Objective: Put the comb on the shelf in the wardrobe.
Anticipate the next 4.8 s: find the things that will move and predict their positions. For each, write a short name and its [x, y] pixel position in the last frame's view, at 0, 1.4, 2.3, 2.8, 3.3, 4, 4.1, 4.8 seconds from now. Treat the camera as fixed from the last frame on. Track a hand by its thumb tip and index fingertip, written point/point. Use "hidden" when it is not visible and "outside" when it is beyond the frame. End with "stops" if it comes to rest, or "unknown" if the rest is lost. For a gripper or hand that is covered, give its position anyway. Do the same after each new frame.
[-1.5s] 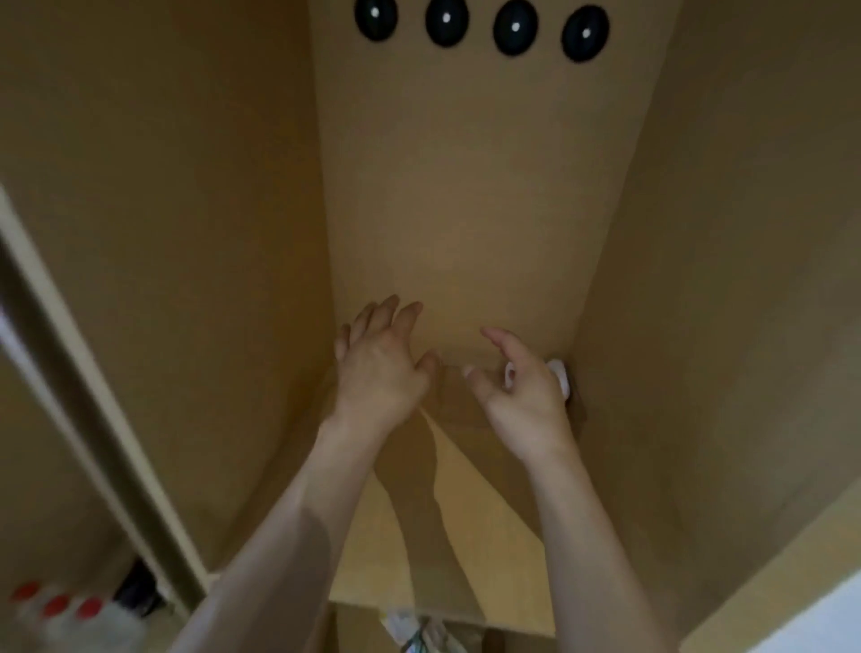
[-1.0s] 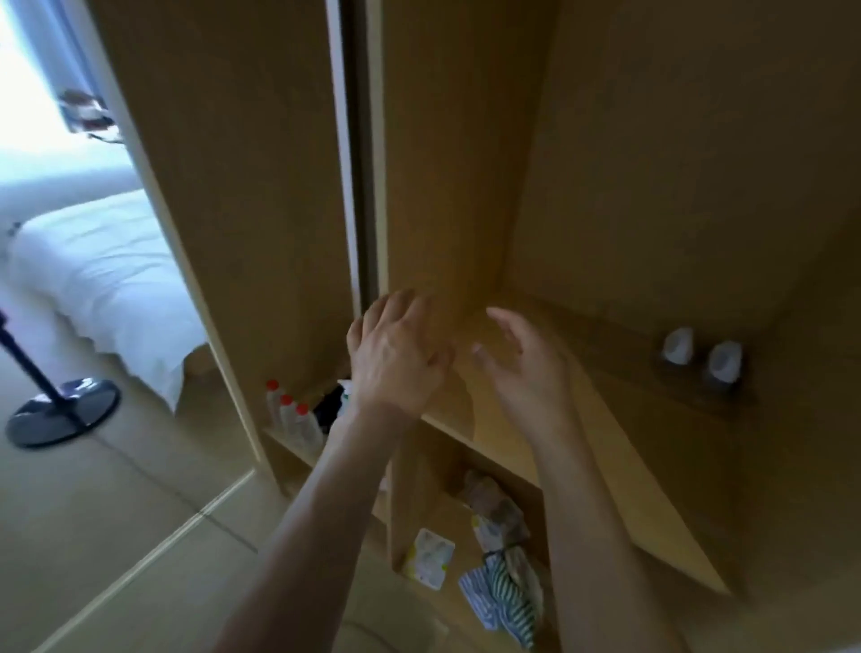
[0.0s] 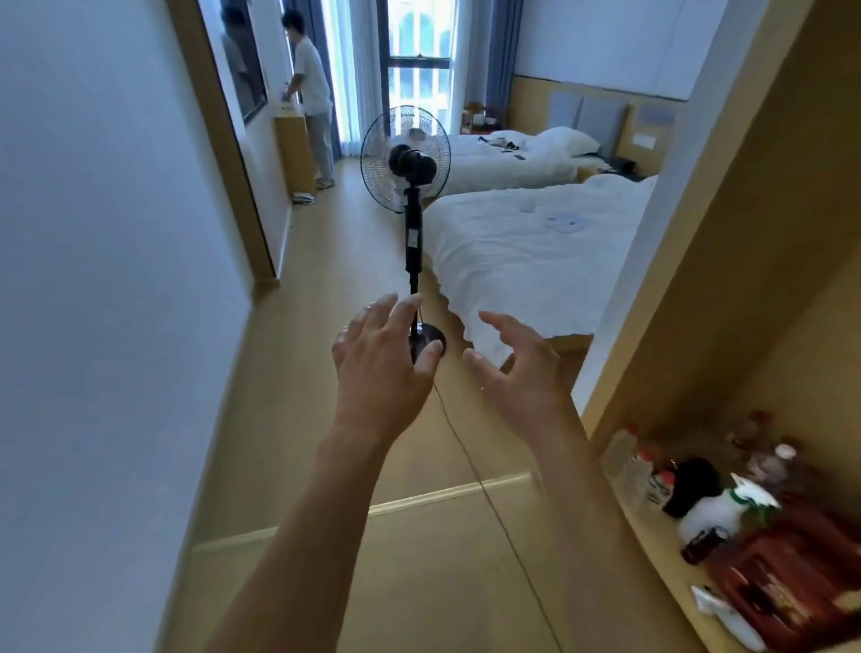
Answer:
left hand: [436, 338]/[419, 292] [310, 170]/[297, 152] [281, 132]/[272, 120] [296, 122]/[290, 113] [309, 109]/[307, 101] [344, 105]/[343, 98] [350, 103]/[349, 97] [396, 98]/[398, 93]
right hand: [466, 348]/[478, 307] [322, 176]/[332, 159] [290, 138]/[296, 129] [302, 127]/[310, 120] [314, 114]/[324, 109] [348, 106]/[356, 102] [354, 104]/[362, 100] [398, 100]/[406, 97]

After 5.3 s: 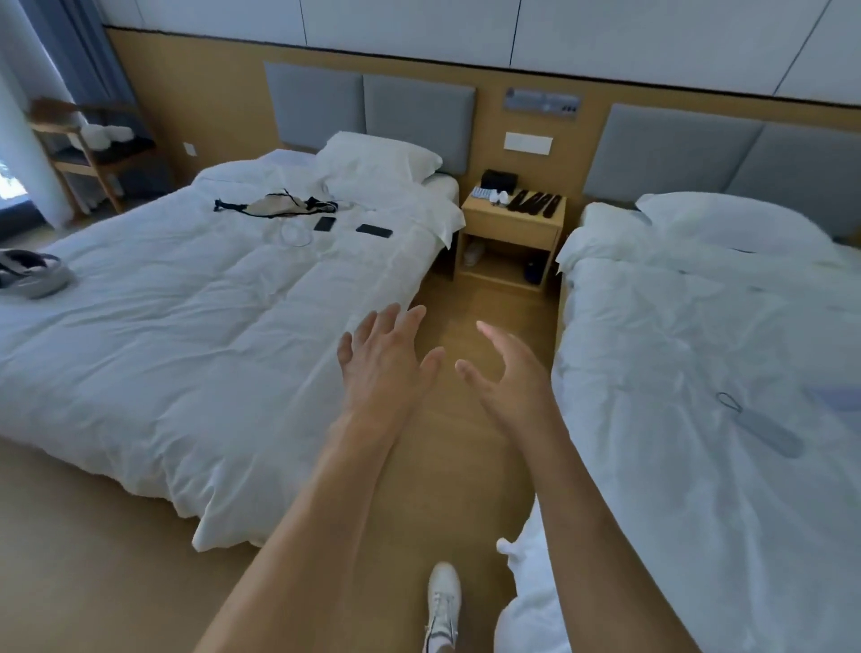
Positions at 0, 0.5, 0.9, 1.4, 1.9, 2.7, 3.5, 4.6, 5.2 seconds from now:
white oval scrub brush: [494, 197] [494, 197] [494, 197] [494, 197] [494, 197] hidden [495, 194] [539, 138] [601, 101]
white oval scrub brush: [504, 198] [504, 198] [504, 198] [504, 198] [504, 198] [504, 198] [504, 196] [552, 151] [615, 111]
left hand: [438, 341]/[418, 299] [454, 207]/[442, 185] [474, 181]/[467, 164] [475, 146]/[474, 135] [495, 139]/[494, 130] [505, 149]/[504, 145] [495, 185]/[492, 190] [542, 135]/[540, 134] [603, 98]/[604, 94]
right hand: [455, 355]/[478, 315] [461, 216]/[477, 196] [479, 189]/[496, 174] [486, 151]/[500, 142] [508, 143]/[518, 138] [521, 147]/[527, 144] [506, 188]/[509, 193] [553, 146]/[556, 147] [615, 108]/[618, 106]

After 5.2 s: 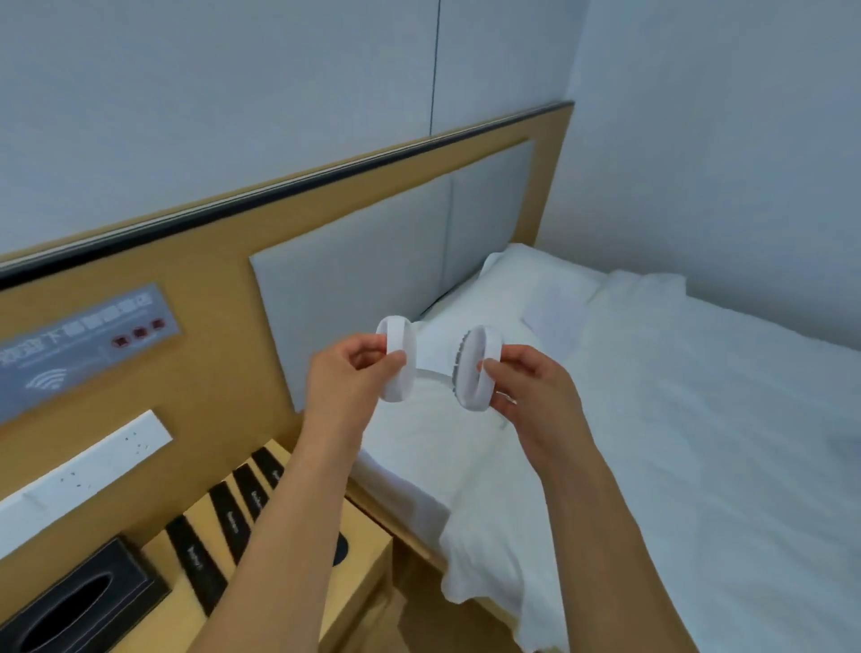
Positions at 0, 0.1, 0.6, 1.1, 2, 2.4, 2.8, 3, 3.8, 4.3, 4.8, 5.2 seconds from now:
white oval scrub brush: [397, 358] [443, 347] [647, 374] outside hidden hidden hidden hidden hidden hidden hidden hidden
white oval scrub brush: [475, 368] [520, 361] [717, 418] outside hidden hidden hidden hidden hidden hidden hidden hidden
left hand: [405, 354]/[396, 340] [456, 344]/[449, 329] [667, 364]/[671, 349] outside unknown
right hand: [487, 369]/[485, 358] [533, 363]/[530, 353] [736, 426]/[740, 411] outside unknown

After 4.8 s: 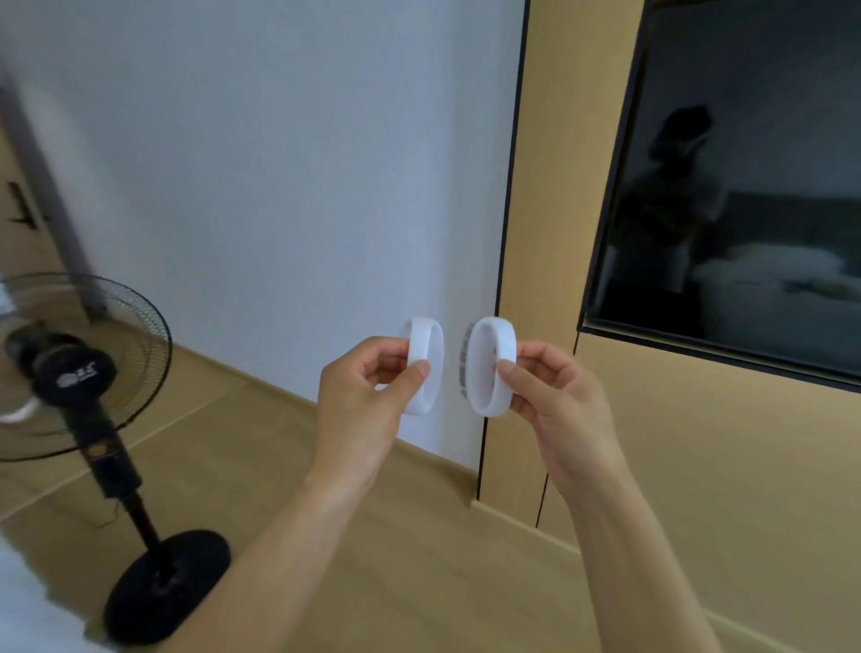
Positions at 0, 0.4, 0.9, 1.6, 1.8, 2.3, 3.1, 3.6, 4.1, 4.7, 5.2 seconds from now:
white oval scrub brush: [422, 365] [392, 293] [359, 282] [265, 257] [244, 246] [202, 213] [126, 205] [77, 209] [19, 194] outside outside
white oval scrub brush: [487, 366] [430, 287] [385, 258] [290, 238] [267, 236] [223, 210] [149, 201] [95, 210] [33, 196] outside outside
left hand: [425, 363]/[423, 352] [390, 292]/[389, 283] [352, 276]/[354, 272] [266, 252]/[261, 250] [244, 244]/[238, 243] [204, 211]/[199, 210] [130, 207]/[124, 203] [81, 211]/[76, 208] [23, 196]/[18, 192] outside outside
right hand: [501, 365]/[502, 353] [437, 288]/[434, 280] [388, 259]/[386, 253] [291, 237]/[291, 231] [267, 235]/[266, 228] [222, 211]/[222, 204] [149, 202]/[148, 197] [95, 211]/[94, 206] [33, 198]/[32, 192] outside outside

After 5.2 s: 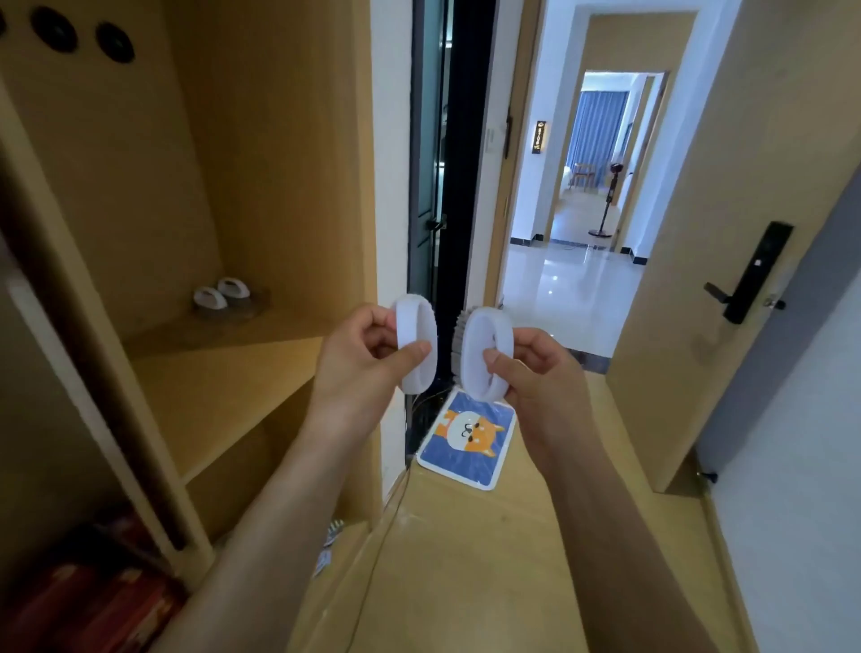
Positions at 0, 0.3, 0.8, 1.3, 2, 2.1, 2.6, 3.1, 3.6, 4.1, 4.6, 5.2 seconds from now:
white oval scrub brush: [416, 343] [377, 291] [330, 253] [236, 247] [184, 278] [186, 287] [181, 307] [175, 305] [174, 300] [175, 292] [180, 296] [186, 300]
white oval scrub brush: [483, 353] [417, 299] [352, 259] [272, 249] [229, 257] [229, 256] [231, 257] [228, 256] [214, 277] [201, 310] [203, 312] [196, 304]
left hand: [426, 343]/[407, 330] [387, 296]/[371, 287] [332, 261]/[317, 254] [239, 254]/[225, 250] [177, 277]/[167, 283] [177, 284]/[172, 294] [169, 299]/[159, 302] [183, 316]/[154, 302] [179, 312]/[149, 294] [169, 304]/[156, 307] [212, 317]/[181, 304] [205, 308]/[180, 293]
right hand: [484, 357]/[493, 339] [418, 302]/[422, 292] [346, 258]/[349, 249] [268, 249]/[269, 242] [224, 256]/[224, 251] [225, 257]/[225, 250] [227, 258]/[226, 250] [227, 256]/[224, 249] [214, 273]/[206, 270] [207, 304]/[196, 305] [219, 293]/[214, 290] [241, 292]/[237, 295]

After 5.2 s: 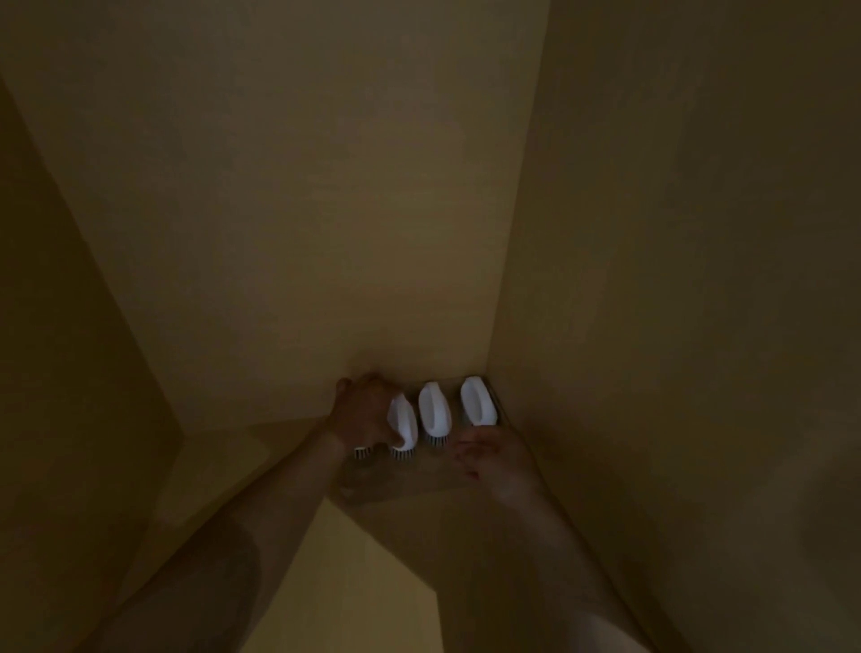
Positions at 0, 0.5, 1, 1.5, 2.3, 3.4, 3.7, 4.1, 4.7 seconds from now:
left hand: [407, 440]/[399, 390] [405, 431]/[396, 384] [404, 420]/[391, 388] [399, 351]/[378, 312] outside unknown
right hand: [461, 456]/[454, 454] [462, 440]/[455, 430] [470, 430]/[460, 419] [447, 381]/[455, 349] outside/[277, 602] unknown

